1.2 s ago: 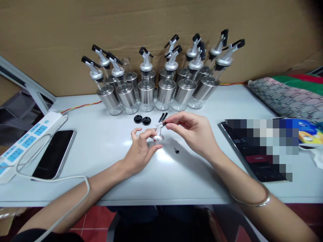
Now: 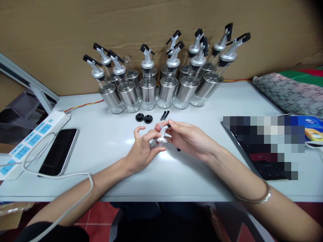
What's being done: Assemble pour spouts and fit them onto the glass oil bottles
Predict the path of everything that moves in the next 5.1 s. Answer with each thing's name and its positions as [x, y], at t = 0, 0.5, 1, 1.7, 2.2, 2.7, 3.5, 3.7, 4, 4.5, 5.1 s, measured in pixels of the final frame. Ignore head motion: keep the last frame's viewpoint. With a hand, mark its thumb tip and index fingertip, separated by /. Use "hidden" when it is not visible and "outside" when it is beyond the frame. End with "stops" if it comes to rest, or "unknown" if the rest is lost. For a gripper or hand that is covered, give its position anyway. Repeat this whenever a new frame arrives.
silver pour spout body: [163, 136] [165, 132] [181, 122] [185, 122] [183, 123] [174, 131] [178, 124] [178, 120] [170, 123] [164, 128] [164, 131]
black ribbed stopper: [148, 119] [148, 119] [149, 119] [149, 122] [149, 124] [158, 132] [162, 134] [164, 136] [164, 137] [160, 136] [160, 138]
left hand: [165, 148]/[162, 137] [167, 149]/[156, 130] [145, 127]/[151, 123] [146, 126]/[147, 126] [146, 124]/[148, 124] [150, 130]/[154, 129] [159, 140]/[160, 139] [160, 142]/[162, 140] [160, 143]/[160, 140] [158, 143]/[163, 122] [159, 146]/[163, 129]
right hand: [166, 121]/[158, 128] [169, 113]/[161, 125] [181, 105]/[175, 116] [184, 99]/[178, 116] [181, 103]/[177, 117] [171, 111]/[168, 127] [182, 104]/[172, 120] [185, 102]/[174, 115] [180, 107]/[168, 119] [175, 113]/[165, 122] [172, 118]/[163, 126]

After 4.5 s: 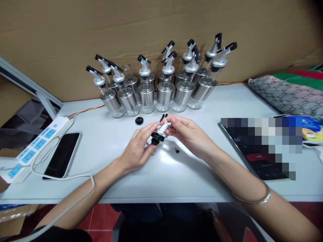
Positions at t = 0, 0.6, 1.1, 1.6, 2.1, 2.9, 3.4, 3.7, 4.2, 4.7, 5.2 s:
silver pour spout body: [161, 131] [161, 134] [160, 135] [157, 130] [155, 130] [152, 135] [152, 139] [152, 140] [152, 139] [154, 130] [150, 131]
black ribbed stopper: [157, 138] [157, 140] [155, 141] [155, 136] [155, 135] [153, 141] [152, 144] [152, 145] [152, 145] [153, 136] [147, 139]
left hand: [156, 145]/[159, 126] [157, 148]/[160, 131] [156, 147]/[159, 133] [152, 142]/[160, 122] [155, 141]/[150, 135] [152, 146]/[147, 146] [151, 149]/[145, 150] [151, 150]/[142, 152] [150, 149]/[144, 151] [153, 142]/[154, 131] [148, 138]/[154, 133]
right hand: [170, 117]/[162, 125] [168, 121]/[160, 129] [166, 123]/[160, 131] [159, 129]/[157, 128] [158, 140]/[158, 133] [158, 145]/[153, 136] [160, 149]/[151, 141] [160, 150]/[152, 143] [158, 149]/[153, 143] [157, 143]/[159, 133] [161, 131]/[158, 130]

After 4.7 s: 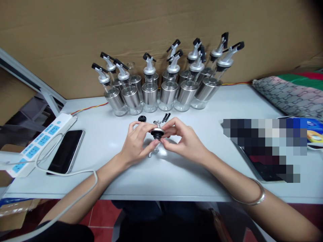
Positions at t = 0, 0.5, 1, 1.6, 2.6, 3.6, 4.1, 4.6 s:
silver pour spout body: [157, 128] [154, 130] [150, 134] [152, 138] [153, 136] [152, 136] [153, 140] [154, 141]
black ribbed stopper: [157, 134] [150, 137] [147, 139] [148, 143] [149, 142] [147, 142] [148, 145] [149, 146]
black spout lever: [168, 117] [168, 117] [168, 117] [172, 125] [160, 127] [159, 129] [161, 131] [161, 133]
left hand: [156, 140]/[158, 129] [151, 137]/[158, 132] [149, 140]/[153, 123] [149, 143]/[159, 127] [150, 143]/[159, 120] [149, 143]/[160, 124] [150, 146]/[161, 127] [152, 146]/[161, 129]
right hand: [160, 141]/[163, 132] [165, 129]/[161, 129] [167, 132]/[163, 123] [178, 128]/[175, 125] [167, 131]/[165, 132] [160, 137]/[160, 129] [161, 138]/[158, 140] [160, 141]/[160, 141]

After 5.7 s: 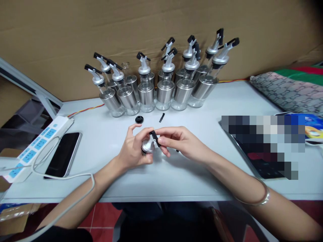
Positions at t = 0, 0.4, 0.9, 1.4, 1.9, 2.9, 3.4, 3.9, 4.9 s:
silver pour spout body: [148, 145] [150, 148] [149, 147] [149, 146] [156, 142] hidden hidden hidden [189, 106]
black spout lever: [155, 138] [157, 142] [155, 140] [155, 138] [165, 143] [155, 33] outside [236, 68] [188, 101]
glass oil bottle with steel sleeve: [149, 77] [149, 77] [149, 77] [149, 77] [149, 77] [138, 50] [128, 25] hidden [161, 144]
left hand: [151, 149]/[154, 128] [154, 154]/[158, 132] [154, 150]/[155, 127] [154, 151]/[156, 129] [154, 148]/[157, 130] [156, 142]/[155, 141] [159, 148]/[159, 147] [166, 163]/[161, 126] [168, 160]/[161, 139]
right hand: [156, 140]/[146, 140] [156, 147]/[152, 150] [154, 144]/[151, 147] [153, 144]/[153, 148] [161, 129]/[160, 137] [151, 60]/[146, 58] [133, 2]/outside [172, 101]/[177, 104] [182, 103]/[191, 87]

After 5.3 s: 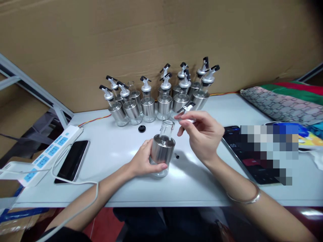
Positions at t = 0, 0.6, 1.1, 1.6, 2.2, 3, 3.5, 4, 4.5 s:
silver pour spout body: [186, 116] [180, 111] [170, 117] [169, 117] [166, 120] [159, 69] [148, 77] stops
black ribbed stopper: hidden [175, 120] [168, 125] [167, 124] [164, 127] hidden hidden hidden hidden
black spout lever: [188, 108] [186, 103] [175, 108] [173, 107] [169, 110] [163, 54] [147, 71] stops
glass oil bottle with steel sleeve: [162, 151] [163, 151] [161, 153] [161, 153] [160, 153] [151, 105] hidden hidden hidden
left hand: [168, 166]/[161, 148] [169, 168]/[162, 149] [168, 170]/[164, 147] [168, 168]/[164, 142] [167, 168]/[163, 143] [155, 156]/[163, 139] [148, 153]/[166, 141] [152, 150]/[162, 137] [152, 150]/[164, 147]
right hand: [180, 119]/[183, 117] [175, 125]/[173, 109] [160, 143]/[163, 116] [162, 137]/[162, 116] [162, 133]/[160, 123] [152, 82]/[145, 73] [142, 96]/[136, 94] [148, 109]/[141, 107] [158, 133]/[154, 134]

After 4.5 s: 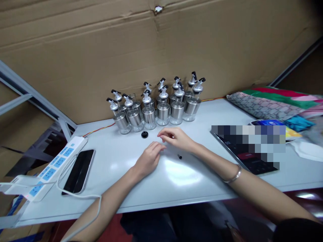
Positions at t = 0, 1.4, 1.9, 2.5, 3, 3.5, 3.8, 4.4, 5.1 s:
silver pour spout body: hidden [162, 145] [165, 149] [167, 152] [167, 151] [165, 147] stops
small black spout cap: [180, 157] [180, 157] [180, 157] [180, 157] [174, 148] [169, 137] stops
left hand: [157, 153]/[168, 149] [159, 146]/[162, 141] [162, 150]/[165, 149] [162, 153]/[166, 155] [163, 152]/[167, 154] [161, 148]/[163, 150] stops
right hand: [161, 136]/[158, 138] [166, 139]/[164, 140] [168, 142]/[167, 144] [185, 161]/[181, 157] [177, 150]/[176, 150] [170, 138]/[167, 137] stops

